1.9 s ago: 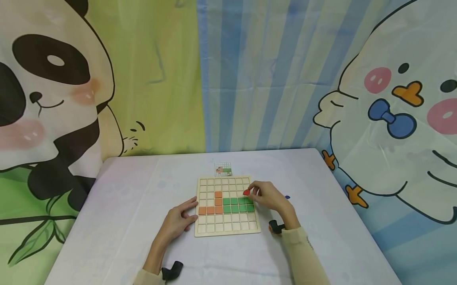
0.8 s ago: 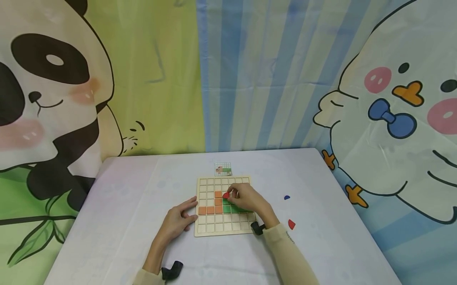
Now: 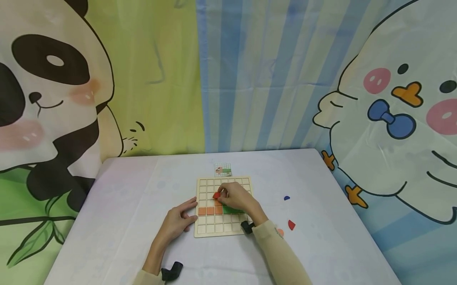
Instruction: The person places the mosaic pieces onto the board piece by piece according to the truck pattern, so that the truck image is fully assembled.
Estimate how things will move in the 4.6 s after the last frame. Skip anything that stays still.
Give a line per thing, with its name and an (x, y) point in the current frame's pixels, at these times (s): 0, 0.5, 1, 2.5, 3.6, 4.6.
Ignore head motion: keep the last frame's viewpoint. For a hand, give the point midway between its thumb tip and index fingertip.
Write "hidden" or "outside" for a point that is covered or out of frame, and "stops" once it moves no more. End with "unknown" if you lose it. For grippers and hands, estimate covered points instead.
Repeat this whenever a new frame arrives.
right hand: (216, 197) (212, 196) (210, 195) (225, 199) (286, 220) (291, 227)

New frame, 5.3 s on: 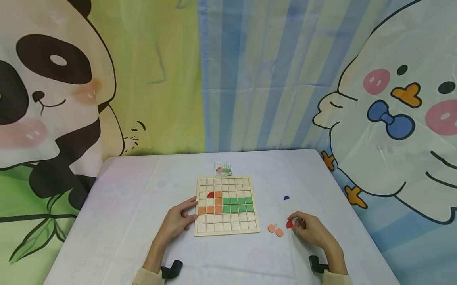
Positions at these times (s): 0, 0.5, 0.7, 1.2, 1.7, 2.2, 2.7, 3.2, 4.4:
red quarter-circle mosaic piece: (289, 225) (289, 224) (289, 224) (284, 220) (278, 216) (271, 213) (263, 208) (252, 205) (225, 202)
right hand: (289, 227) (289, 227) (289, 227) (284, 224) (278, 220) (271, 217) (262, 211) (252, 208) (224, 204)

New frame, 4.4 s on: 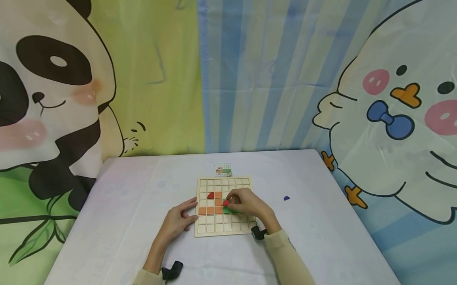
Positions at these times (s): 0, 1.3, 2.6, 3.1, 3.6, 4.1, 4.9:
red quarter-circle mosaic piece: (226, 203) (206, 203) stops
right hand: (225, 205) (205, 203) (202, 204) (208, 201) (230, 197) (243, 195) (265, 192)

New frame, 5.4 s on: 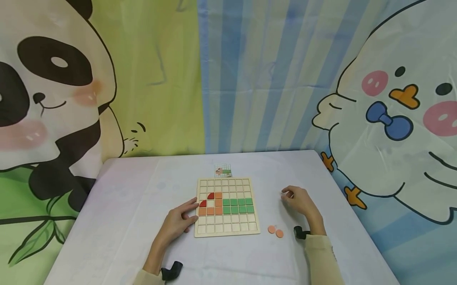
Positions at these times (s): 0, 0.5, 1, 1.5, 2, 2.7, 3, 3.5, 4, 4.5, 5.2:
blue semicircle mosaic piece: (286, 199) (286, 199) (286, 199) (285, 199) (283, 198) (270, 196) (263, 196) (254, 198) (244, 199) (235, 199) (223, 201)
right hand: (281, 196) (285, 199) (286, 202) (286, 202) (284, 202) (271, 199) (265, 199) (254, 201) (243, 202) (234, 202) (222, 204)

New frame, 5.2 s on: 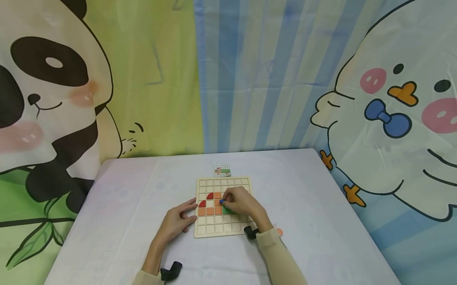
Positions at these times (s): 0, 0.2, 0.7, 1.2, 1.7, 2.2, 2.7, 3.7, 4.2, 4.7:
blue semicircle mosaic piece: (222, 201) (220, 202) (215, 203) (212, 204) stops
right hand: (221, 204) (219, 204) (214, 206) (212, 206) (210, 207) (209, 204) (208, 205) (225, 204) (246, 208) (260, 219)

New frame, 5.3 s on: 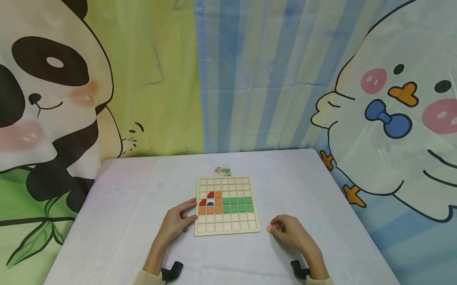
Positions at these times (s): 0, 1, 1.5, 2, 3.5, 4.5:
orange round mosaic piece: (271, 229) (271, 229) (271, 229) (271, 226) (249, 216) (244, 217)
right hand: (268, 230) (268, 233) (268, 233) (268, 230) (245, 219) (241, 218)

